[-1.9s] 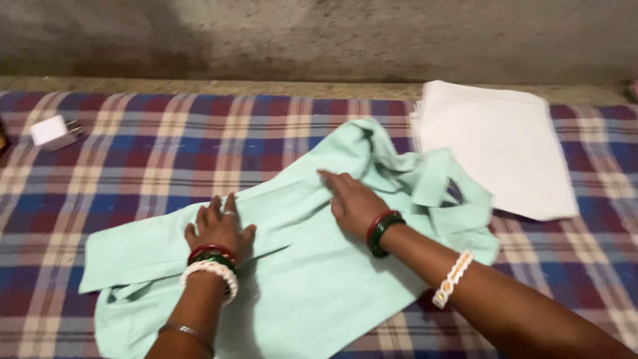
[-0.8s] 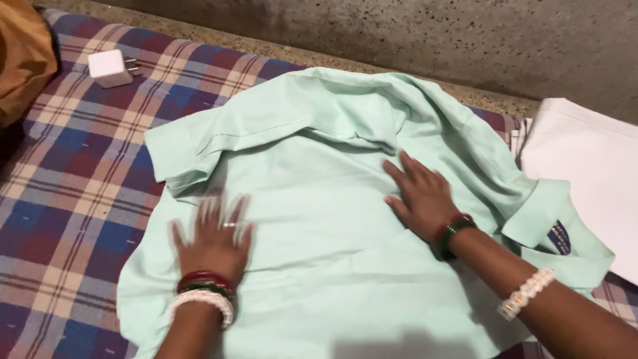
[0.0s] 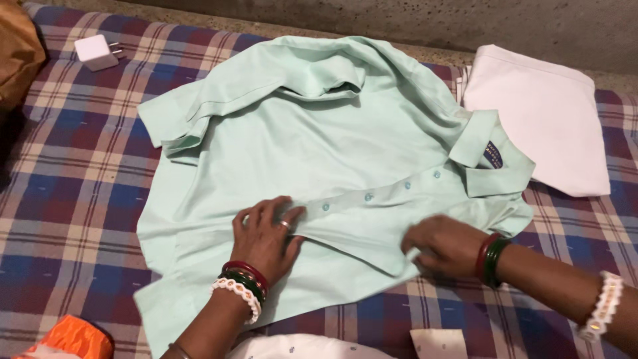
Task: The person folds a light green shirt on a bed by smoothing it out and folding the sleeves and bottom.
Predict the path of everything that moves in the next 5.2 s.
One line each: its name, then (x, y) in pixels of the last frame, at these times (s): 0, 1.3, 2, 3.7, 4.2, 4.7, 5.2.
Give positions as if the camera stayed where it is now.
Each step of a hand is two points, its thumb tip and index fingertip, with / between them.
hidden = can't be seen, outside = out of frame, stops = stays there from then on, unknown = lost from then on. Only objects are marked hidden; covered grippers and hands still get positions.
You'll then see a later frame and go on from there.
light green button-up shirt: (329, 189) (322, 194) (343, 197) (351, 212) (357, 200) (352, 193) (361, 210)
left hand: (302, 241)/(302, 211) (279, 272)/(284, 229) (342, 261)/(356, 236) outside (366, 313)/(371, 299) outside/(420, 338) (316, 301)/(324, 267)
right hand: (424, 258)/(408, 254) (386, 231)/(385, 198) (493, 275)/(505, 251) outside (626, 280)/outside (576, 254)/(603, 243) (382, 294)/(388, 260)

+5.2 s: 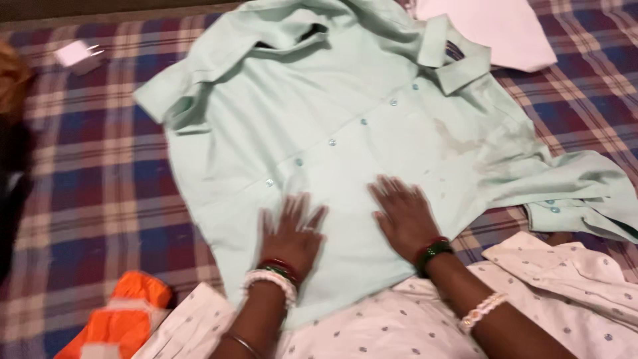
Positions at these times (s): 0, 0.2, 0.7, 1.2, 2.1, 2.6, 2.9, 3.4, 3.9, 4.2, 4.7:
light green button-up shirt: (339, 145) (330, 148) (323, 165) (339, 156) (340, 151) (343, 153) (342, 155) (343, 151) (341, 153) (340, 152) (334, 150)
left hand: (321, 236)/(319, 205) (197, 239)/(176, 219) (196, 232)/(176, 228) (314, 229)/(300, 198) (284, 223)/(275, 194) (392, 247)/(389, 214) (326, 234)/(327, 206) (404, 259)/(404, 227) (275, 205)/(251, 172) (378, 242)/(382, 212) (273, 213)/(260, 183)
right hand: (377, 214)/(374, 184) (381, 223)/(379, 193) (274, 345)/(254, 302) (333, 232)/(328, 207) (319, 269)/(311, 231) (415, 210)/(423, 180) (417, 210)/(423, 182) (420, 212)/(424, 184) (419, 212)/(421, 185) (419, 212)/(420, 185) (377, 222)/(386, 189)

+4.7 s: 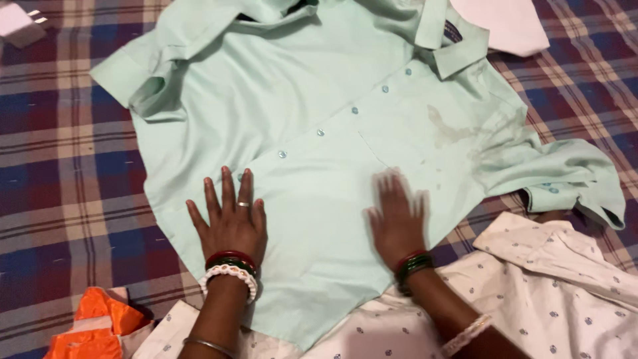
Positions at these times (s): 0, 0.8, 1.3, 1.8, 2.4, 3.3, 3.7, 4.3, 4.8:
light green button-up shirt: (324, 137) (326, 135) (327, 135) (326, 137) (331, 145) (337, 146) (330, 146) stops
left hand: (258, 204)/(243, 171) (256, 206)/(247, 176) (253, 210)/(250, 179) (256, 211)/(252, 178) (331, 242)/(330, 209) (281, 225)/(273, 190) (267, 221)/(255, 192) (274, 223)/(264, 189) (366, 229)/(357, 193)
right hand: (368, 212)/(377, 177) (369, 182)/(380, 148) (361, 163)/(360, 133) (329, 223)/(332, 185) (401, 201)/(408, 168) (382, 177)/(390, 144) (287, 241)/(284, 202) (348, 198)/(352, 165) (389, 186)/(397, 158)

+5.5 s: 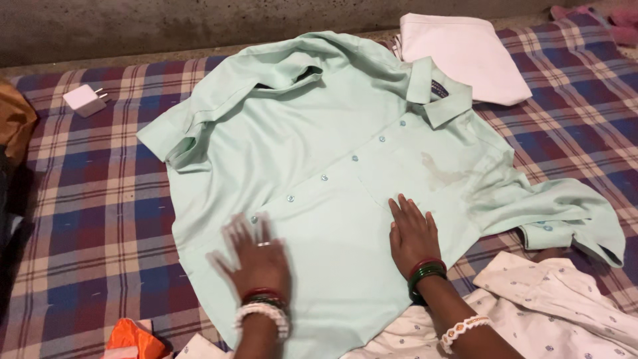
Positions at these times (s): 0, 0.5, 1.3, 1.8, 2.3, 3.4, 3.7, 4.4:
left hand: (282, 244)/(264, 216) (291, 255)/(277, 227) (352, 225)/(347, 198) (291, 246)/(283, 216) (288, 250)/(281, 219) (288, 252)/(281, 221) (289, 257)/(284, 226) (387, 349)/(381, 297)
right hand: (395, 225)/(393, 200) (397, 227)/(394, 202) (399, 234)/(394, 207) (325, 265)/(325, 232) (408, 222)/(412, 195) (384, 223)/(394, 193) (309, 286)/(301, 250) (464, 251)/(442, 211)

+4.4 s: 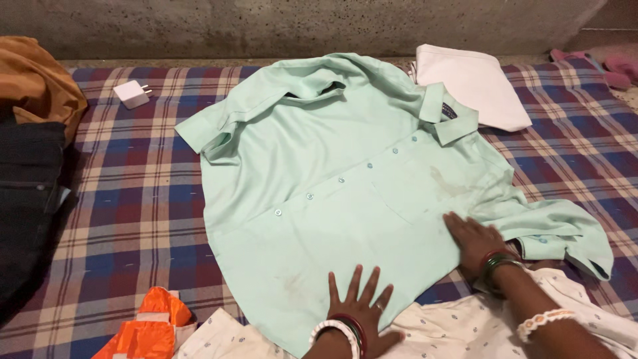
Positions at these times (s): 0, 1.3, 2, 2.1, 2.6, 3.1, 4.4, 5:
light green button-up shirt: (344, 182) (340, 176) (335, 160) (330, 158) (325, 157) stops
left hand: (392, 332)/(387, 288) (250, 250)/(247, 251) (329, 226)/(326, 191) (325, 227)/(322, 195) (290, 225)/(285, 197) (277, 229)/(269, 202) (244, 223)/(237, 223) (310, 230)/(310, 204)
right hand: (465, 253)/(445, 216) (455, 129)/(458, 122) (345, 208)/(341, 184) (334, 230)/(328, 202) (407, 184)/(419, 161) (329, 226)/(327, 199) (299, 250)/(302, 218) (332, 216)/(333, 190)

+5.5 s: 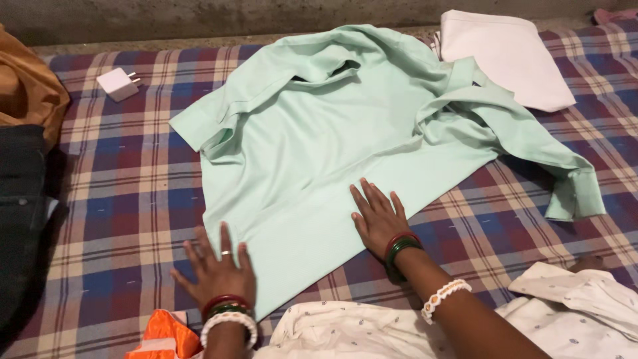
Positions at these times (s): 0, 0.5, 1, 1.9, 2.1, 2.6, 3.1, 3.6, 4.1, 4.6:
light green button-up shirt: (340, 149) (341, 153) (343, 140) (337, 147) (341, 148) (339, 144) (341, 143) (348, 145) (337, 155) (329, 164)
left hand: (243, 244)/(222, 218) (317, 236)/(309, 209) (278, 240)/(268, 210) (275, 240)/(266, 210) (276, 239)/(266, 208) (274, 237)/(265, 208) (280, 236)/(269, 206) (299, 216)/(287, 192) (272, 158)/(277, 151) (304, 158)/(302, 140)
right hand: (355, 216)/(353, 187) (354, 218)/(353, 189) (300, 245)/(289, 214) (335, 231)/(330, 200) (413, 194)/(420, 167) (300, 256)/(295, 223) (396, 193)/(403, 165) (369, 202)/(370, 180) (353, 114)/(350, 105) (342, 159)/(321, 144)

